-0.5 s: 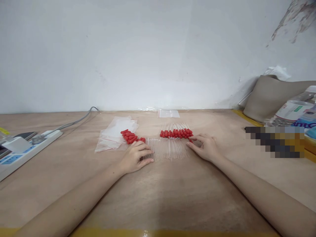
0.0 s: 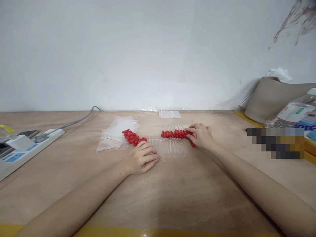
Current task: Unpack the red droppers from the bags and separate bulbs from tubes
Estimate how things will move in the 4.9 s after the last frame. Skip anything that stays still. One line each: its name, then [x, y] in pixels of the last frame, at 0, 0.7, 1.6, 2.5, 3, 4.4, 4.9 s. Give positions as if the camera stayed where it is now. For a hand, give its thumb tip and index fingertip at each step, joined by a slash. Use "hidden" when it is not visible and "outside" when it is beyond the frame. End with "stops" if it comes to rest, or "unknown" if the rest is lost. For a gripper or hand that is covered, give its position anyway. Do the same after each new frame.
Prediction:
red rubber bulb: [190, 134] [179, 139] [169, 152] [175, 151] [196, 138] [196, 143] [196, 143]
red rubber bulb: hidden hidden hidden hidden hidden [188, 127] [169, 148]
clear dropper tube: hidden [168, 135] [163, 152] [162, 151] [150, 142] hidden hidden
clear dropper tube: hidden hidden hidden hidden hidden [181, 124] [161, 147]
left hand: [156, 159]/[161, 158] [158, 144]/[160, 134] [163, 152]/[163, 151] [158, 150]/[156, 154] [147, 145]/[153, 141] [152, 147]/[154, 141] [161, 149]/[164, 146]
right hand: [188, 134]/[185, 132] [186, 141]/[181, 138] [170, 152]/[169, 151] [181, 150]/[174, 150] [196, 140]/[198, 137] [189, 127]/[189, 129] [171, 149]/[170, 149]

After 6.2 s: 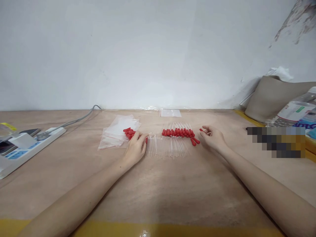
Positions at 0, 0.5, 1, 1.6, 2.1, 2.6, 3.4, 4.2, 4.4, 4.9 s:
red rubber bulb: [201, 130] [198, 138] stops
red rubber bulb: hidden hidden hidden [185, 126] [168, 147] [168, 150] [199, 126] [199, 137] stops
clear dropper tube: [148, 137] [150, 144] hidden hidden hidden hidden hidden hidden hidden hidden
clear dropper tube: hidden hidden hidden [179, 121] [160, 147] [163, 150] [149, 133] [152, 142] hidden hidden
left hand: [144, 140]/[150, 136] [154, 148]/[154, 143] [154, 146]/[154, 139] [154, 144]/[155, 135] [159, 147]/[161, 145] [161, 149]/[161, 149] [145, 137]/[150, 135] [157, 158]/[157, 141] [155, 160]/[157, 142] [156, 157]/[156, 143]
right hand: [200, 132]/[201, 127] [197, 137]/[198, 139] [194, 131]/[195, 134] [188, 127]/[189, 129] [171, 148]/[170, 145] [168, 150]/[169, 150] [198, 127]/[195, 125] [197, 133]/[198, 136] [193, 132]/[197, 135] [193, 132]/[196, 135]

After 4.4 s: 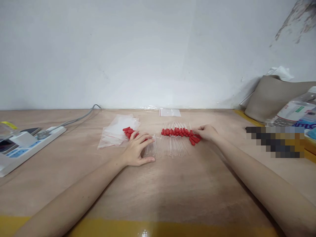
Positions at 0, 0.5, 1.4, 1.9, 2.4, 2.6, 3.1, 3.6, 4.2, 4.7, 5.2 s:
red rubber bulb: hidden hidden [183, 134] [169, 149] [169, 150] [170, 150] [186, 138] [198, 129] [195, 135] hidden hidden
red rubber bulb: hidden hidden hidden hidden hidden hidden hidden hidden hidden [186, 127] [173, 139]
clear dropper tube: hidden hidden [176, 126] [162, 149] [164, 149] [164, 150] [149, 137] [150, 141] hidden hidden hidden
clear dropper tube: hidden hidden hidden hidden hidden hidden hidden hidden hidden [179, 125] [163, 136]
left hand: [154, 160]/[156, 141] [155, 156]/[155, 142] [154, 140]/[155, 131] [163, 148]/[164, 147] [163, 150]/[164, 149] [163, 149]/[162, 150] [147, 139]/[149, 142] [148, 140]/[152, 139] [156, 149]/[155, 141] [157, 153]/[158, 143] [155, 141]/[158, 132]
right hand: [192, 131]/[196, 135] [192, 131]/[195, 134] [182, 134]/[183, 134] [167, 151]/[166, 149] [171, 150]/[170, 150] [176, 149]/[169, 152] [188, 137]/[184, 134] [197, 131]/[200, 130] [193, 132]/[194, 133] [187, 128]/[186, 129] [177, 141]/[172, 136]

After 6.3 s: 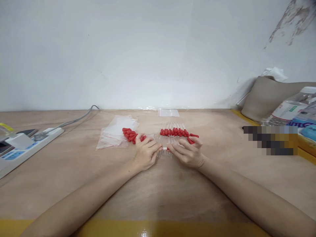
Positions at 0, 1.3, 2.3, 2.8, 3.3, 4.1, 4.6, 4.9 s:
red rubber bulb: [168, 149] [193, 136] hidden hidden hidden hidden hidden hidden
red rubber bulb: hidden hidden [187, 128] [171, 139] [170, 148] [172, 149] [198, 125] [194, 131]
clear dropper tube: [163, 149] [155, 143] hidden hidden hidden hidden hidden hidden
clear dropper tube: hidden hidden [181, 124] [161, 139] [165, 148] [167, 150] [156, 133] [156, 139]
left hand: [161, 147]/[161, 149] [160, 149]/[161, 146] [160, 154]/[162, 144] [158, 141]/[161, 137] [163, 146]/[165, 146] [163, 149]/[163, 151] [150, 140]/[157, 132] [154, 141]/[158, 143]
right hand: [172, 148]/[167, 150] [193, 136]/[195, 136] [189, 128]/[188, 131] [176, 140]/[172, 140] [168, 149]/[170, 153] [176, 149]/[169, 152] [198, 127]/[197, 122] [195, 130]/[196, 131]

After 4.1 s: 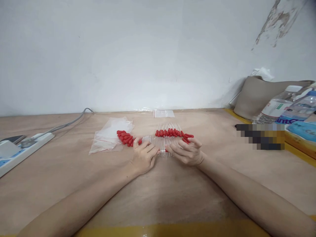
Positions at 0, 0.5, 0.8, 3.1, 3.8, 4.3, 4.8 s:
red rubber bulb: [167, 151] [193, 125] [189, 131] hidden hidden [191, 134] [191, 134]
red rubber bulb: hidden hidden hidden hidden [177, 141] [170, 148] [167, 151]
clear dropper tube: [161, 151] [151, 134] [151, 141] hidden hidden hidden hidden
clear dropper tube: hidden hidden hidden hidden [166, 139] [162, 147] [162, 151]
left hand: [158, 151]/[158, 153] [145, 143]/[152, 134] [149, 143]/[153, 145] [154, 155]/[158, 146] [153, 149]/[156, 137] [158, 148]/[161, 147] [160, 152]/[161, 151]
right hand: [171, 150]/[164, 154] [192, 127]/[191, 122] [190, 130]/[191, 131] unknown

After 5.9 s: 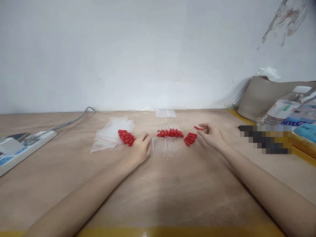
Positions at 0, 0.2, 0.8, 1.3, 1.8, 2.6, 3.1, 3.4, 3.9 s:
red rubber bulb: hidden hidden hidden [181, 131] [183, 124] [166, 147] [167, 147] [179, 138] [196, 126]
clear dropper tube: [155, 134] [154, 142] hidden hidden hidden hidden hidden hidden hidden
clear dropper tube: hidden hidden hidden [175, 126] [172, 122] [161, 145] [162, 147] [156, 145] [154, 137]
left hand: [149, 141]/[155, 135] [153, 143]/[157, 143] [159, 158]/[163, 144] [155, 150]/[158, 142] [153, 142]/[155, 132] [160, 146]/[162, 146] [158, 145]/[158, 148] [153, 144]/[154, 149] [153, 142]/[158, 139]
right hand: [197, 130]/[198, 126] [195, 131]/[197, 131] [196, 128]/[196, 131] [179, 134]/[178, 132] [186, 127]/[182, 125] [164, 148]/[165, 147] [170, 146]/[166, 148] [176, 144]/[172, 146] [197, 128]/[197, 125]

